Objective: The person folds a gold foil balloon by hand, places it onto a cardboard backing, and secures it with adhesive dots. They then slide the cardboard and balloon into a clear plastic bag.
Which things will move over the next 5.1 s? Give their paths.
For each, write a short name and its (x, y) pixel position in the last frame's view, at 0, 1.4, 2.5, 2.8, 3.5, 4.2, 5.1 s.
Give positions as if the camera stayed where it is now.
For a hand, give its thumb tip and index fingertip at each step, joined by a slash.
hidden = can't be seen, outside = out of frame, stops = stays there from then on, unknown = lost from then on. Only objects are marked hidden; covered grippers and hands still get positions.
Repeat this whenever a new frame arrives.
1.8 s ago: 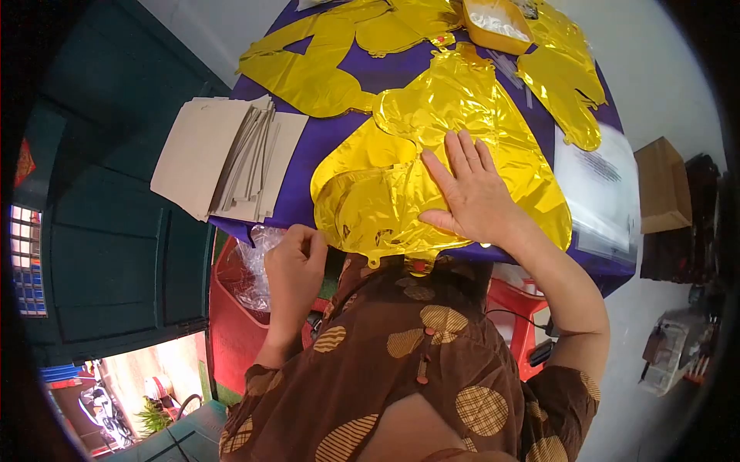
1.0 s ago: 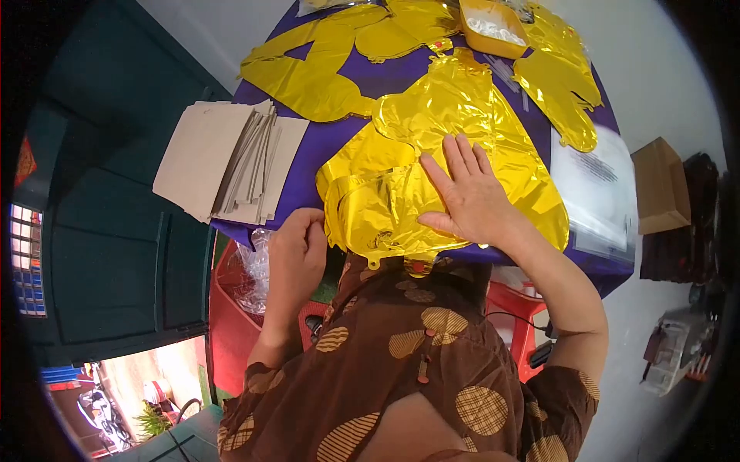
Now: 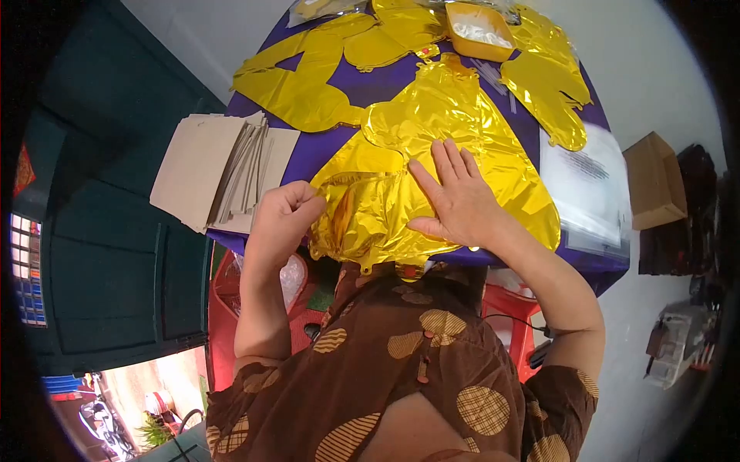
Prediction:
gold foil balloon: (430, 171) (438, 162) (427, 158) (426, 158) (419, 159) (428, 169) (439, 163)
left hand: (323, 200)/(317, 213) (396, 232)/(414, 200) (399, 229)/(414, 201) (392, 224)/(406, 200) (381, 237)/(398, 204) (405, 240)/(388, 196) (428, 251)/(414, 199)
right hand: (413, 223)/(417, 161) (427, 207)/(413, 160) (427, 208)/(413, 160) (428, 207)/(412, 160) (427, 219)/(413, 164) (419, 217)/(415, 162) (422, 226)/(408, 171)

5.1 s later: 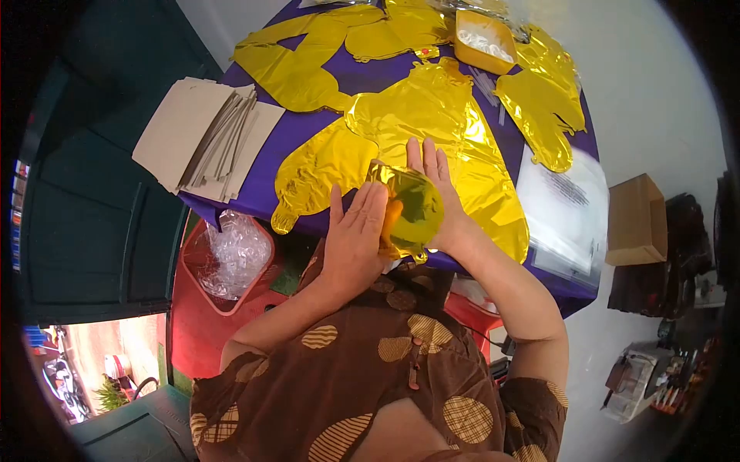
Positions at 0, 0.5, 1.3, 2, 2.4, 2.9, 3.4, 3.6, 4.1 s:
gold foil balloon: (414, 159) (414, 155) (417, 151) (413, 154) (420, 152) (436, 153) stops
left hand: (390, 245)/(381, 190) (380, 236)/(385, 191) (383, 242)/(391, 206) (295, 161)/(288, 158) (310, 146)/(310, 145) (386, 153)/(389, 160) (399, 147)/(408, 109) (404, 146)/(417, 110) (398, 153)/(389, 116)
right hand: (387, 219)/(381, 163) (387, 226)/(381, 156) (379, 189)/(396, 142) (378, 198)/(396, 145) (376, 198)/(394, 146) (389, 209)/(389, 165) (388, 205)/(387, 159) (389, 209)/(389, 161) (394, 213)/(394, 157)

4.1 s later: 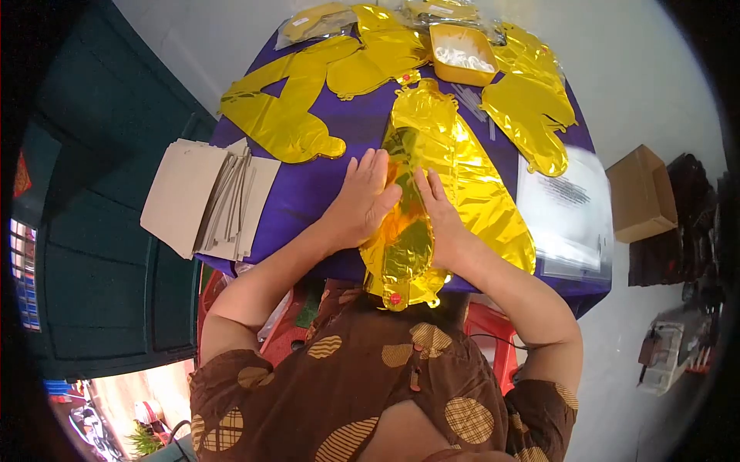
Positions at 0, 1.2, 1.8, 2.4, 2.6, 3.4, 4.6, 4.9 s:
left hand: (395, 194)/(381, 156) (412, 222)/(404, 156) (410, 237)/(419, 169) (400, 245)/(408, 167) (400, 248)/(408, 167) (400, 247)/(406, 167) (395, 227)/(406, 166) (394, 227)/(406, 165)
right hand: (401, 249)/(393, 195) (404, 236)/(412, 170) (418, 278)/(417, 232) (496, 241)/(505, 240) (528, 263)/(540, 267) (467, 225)/(469, 219) (437, 226)/(448, 177) (453, 198)/(460, 155)

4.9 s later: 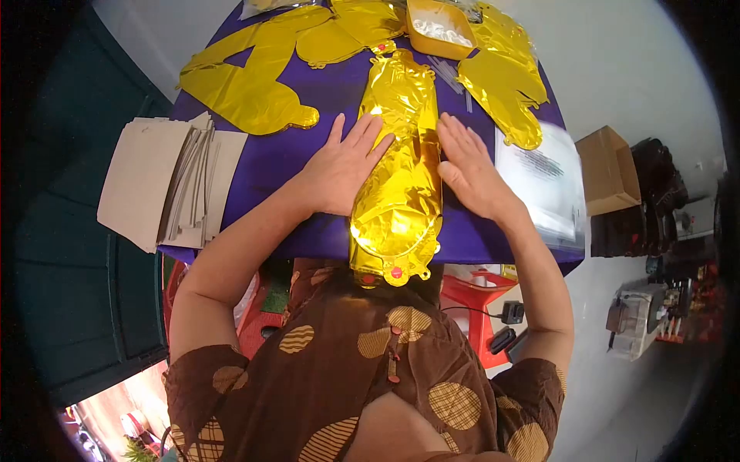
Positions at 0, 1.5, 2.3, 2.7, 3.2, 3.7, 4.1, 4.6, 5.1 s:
gold foil balloon: (401, 165) (397, 172) (400, 169) (402, 171) (404, 172) (405, 179) (406, 184) (405, 219) (401, 229)
left hand: (373, 199)/(386, 134) (335, 195)/(368, 180) (321, 195)/(362, 155) (333, 197)/(372, 156) (344, 205)/(375, 188) (340, 206)/(373, 190) (341, 220)/(373, 201) (351, 253)/(366, 241) (353, 265)/(359, 253)
right hand: (437, 168)/(443, 125) (445, 258)/(433, 195) (417, 233)/(426, 170) (414, 235)/(419, 173) (407, 238)/(407, 185) (456, 271)/(443, 212) (422, 271)/(411, 246) (421, 309)/(414, 286) (440, 276)/(439, 264)

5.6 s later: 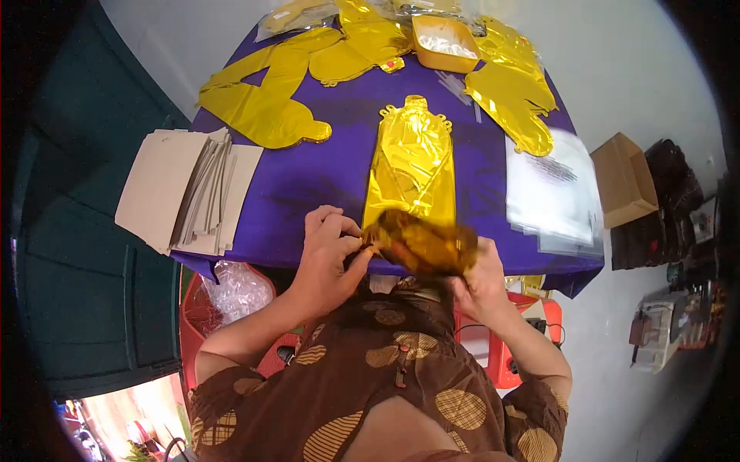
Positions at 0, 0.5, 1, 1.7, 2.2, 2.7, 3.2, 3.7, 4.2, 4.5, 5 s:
gold foil balloon: (414, 196) (416, 177) (423, 176) (432, 175) (428, 179) (429, 237) (408, 283) (399, 294) (397, 297) (398, 296) (400, 309)
left hand: (364, 255)/(359, 250) (372, 231)/(355, 238) (381, 226)/(361, 224) (429, 235)/(423, 169) unknown
right hand: (452, 275)/(453, 264) (450, 238)/(479, 193) (452, 239)/(477, 193) (447, 243)/(474, 195) (468, 242)/(494, 201) (449, 292)/(436, 294) (432, 324)/(422, 325) (440, 305)/(420, 313) (433, 302)/(415, 302) (422, 311)/(412, 311) (424, 309)/(417, 310)

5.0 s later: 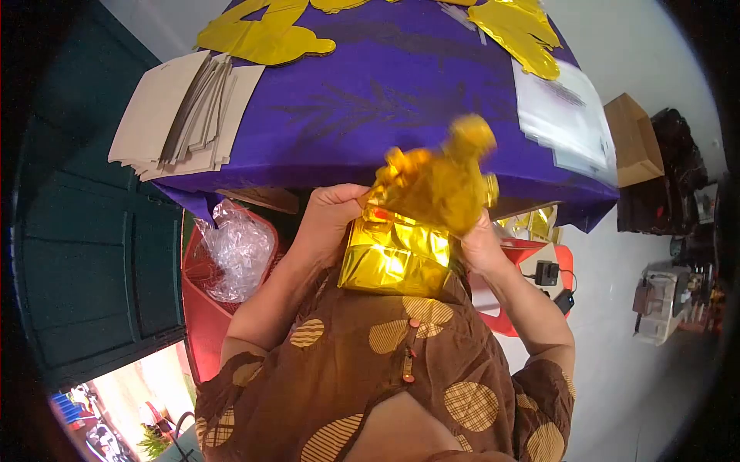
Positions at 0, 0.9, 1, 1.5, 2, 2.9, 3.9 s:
gold foil balloon: (414, 217) (405, 244) (404, 244) (403, 218) (424, 154) (403, 78) (404, 62)
left hand: (369, 207)/(380, 200) (369, 195)/(378, 199) (369, 192)/(377, 195) (378, 187)/(395, 183) (395, 130)/(413, 121) (369, 50)/(386, 54) (371, 45)/(383, 44)
right hand: (440, 219)/(433, 220) (473, 190)/(438, 187) (457, 190)/(432, 197) (448, 187)/(435, 191) (478, 120)/(461, 125) (495, 41)/(482, 24) (479, 65)/(481, 32)

